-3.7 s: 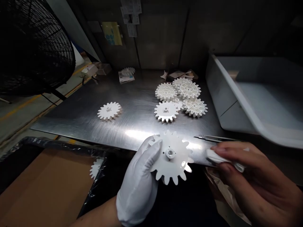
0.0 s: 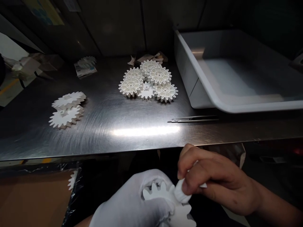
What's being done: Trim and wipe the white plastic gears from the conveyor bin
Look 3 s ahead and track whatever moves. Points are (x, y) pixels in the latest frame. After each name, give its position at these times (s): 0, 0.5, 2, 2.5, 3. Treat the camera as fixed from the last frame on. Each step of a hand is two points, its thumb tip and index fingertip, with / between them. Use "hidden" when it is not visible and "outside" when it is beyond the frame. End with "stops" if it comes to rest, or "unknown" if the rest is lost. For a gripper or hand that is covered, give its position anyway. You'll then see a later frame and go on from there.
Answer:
white plastic gear: (167, 211) (167, 213) (172, 224) (171, 221) (172, 226)
folded white wiping cloth: (183, 191) (191, 193) (189, 191) (191, 173) (186, 200)
left hand: (168, 212)/(172, 196) (174, 214)/(174, 198) (181, 219)/(178, 210) (176, 219)/(175, 207) (184, 225)/(176, 215)
right hand: (198, 185)/(191, 200) (199, 184)/(192, 195) (195, 184)/(190, 196) (197, 172)/(188, 177) (204, 197)/(185, 202)

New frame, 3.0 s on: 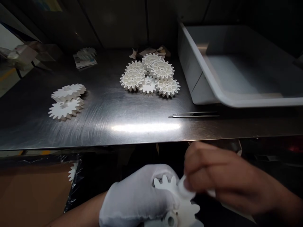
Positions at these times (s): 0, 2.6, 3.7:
white plastic gear: (173, 211) (144, 152) (173, 200)
folded white wiping cloth: (187, 188) (192, 155) (177, 185)
left hand: (183, 211)/(176, 203) (146, 139)/(159, 151) (181, 197)/(169, 192)
right hand: (204, 185)/(185, 190) (189, 154)/(184, 152) (208, 188)/(183, 195)

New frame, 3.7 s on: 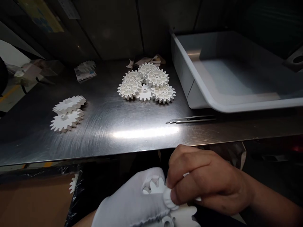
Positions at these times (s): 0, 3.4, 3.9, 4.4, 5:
white plastic gear: (170, 213) hidden (82, 124) (86, 112) (86, 112)
white plastic gear: (129, 90) (129, 90) (129, 90) (129, 90) (122, 155)
folded white wiping cloth: (171, 198) (176, 150) (180, 139) (182, 132) (187, 131)
right hand: (200, 201)/(178, 208) (185, 152)/(176, 149) unknown

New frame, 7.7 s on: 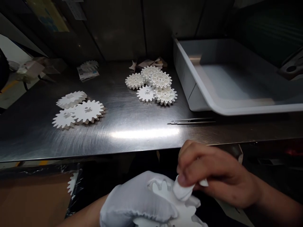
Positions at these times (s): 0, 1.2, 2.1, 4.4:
white plastic gear: (170, 213) (155, 188) hidden hidden
folded white wiping cloth: (184, 189) (190, 166) (178, 187) (196, 163)
left hand: (181, 225)/(191, 204) (161, 167)/(160, 178) unknown
right hand: (199, 182)/(184, 187) (203, 166)/(190, 163) (199, 194)/(183, 190) (202, 165)/(192, 164)

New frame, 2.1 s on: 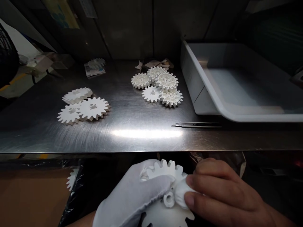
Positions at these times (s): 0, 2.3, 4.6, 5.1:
white plastic gear: hidden hidden (159, 196) (164, 205)
folded white wiping cloth: (184, 192) (202, 168) (193, 179) (201, 192)
right hand: (206, 202)/(189, 196) (208, 171)/(199, 169) (203, 180)/(194, 175) (203, 187)/(202, 193)

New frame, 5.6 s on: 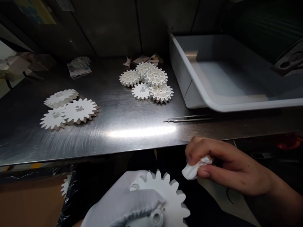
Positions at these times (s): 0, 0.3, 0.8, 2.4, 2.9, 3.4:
white plastic gear: (161, 212) (164, 217) (166, 217) (152, 188) (155, 196) (160, 201)
folded white wiping cloth: (194, 169) (189, 185) (197, 179) (191, 145) (190, 164) (188, 176)
right hand: (197, 171)/(193, 172) (189, 178)/(188, 185) (200, 177)/(200, 186) (198, 150)/(195, 145) (195, 164)/(187, 160) (195, 178)/(189, 175)

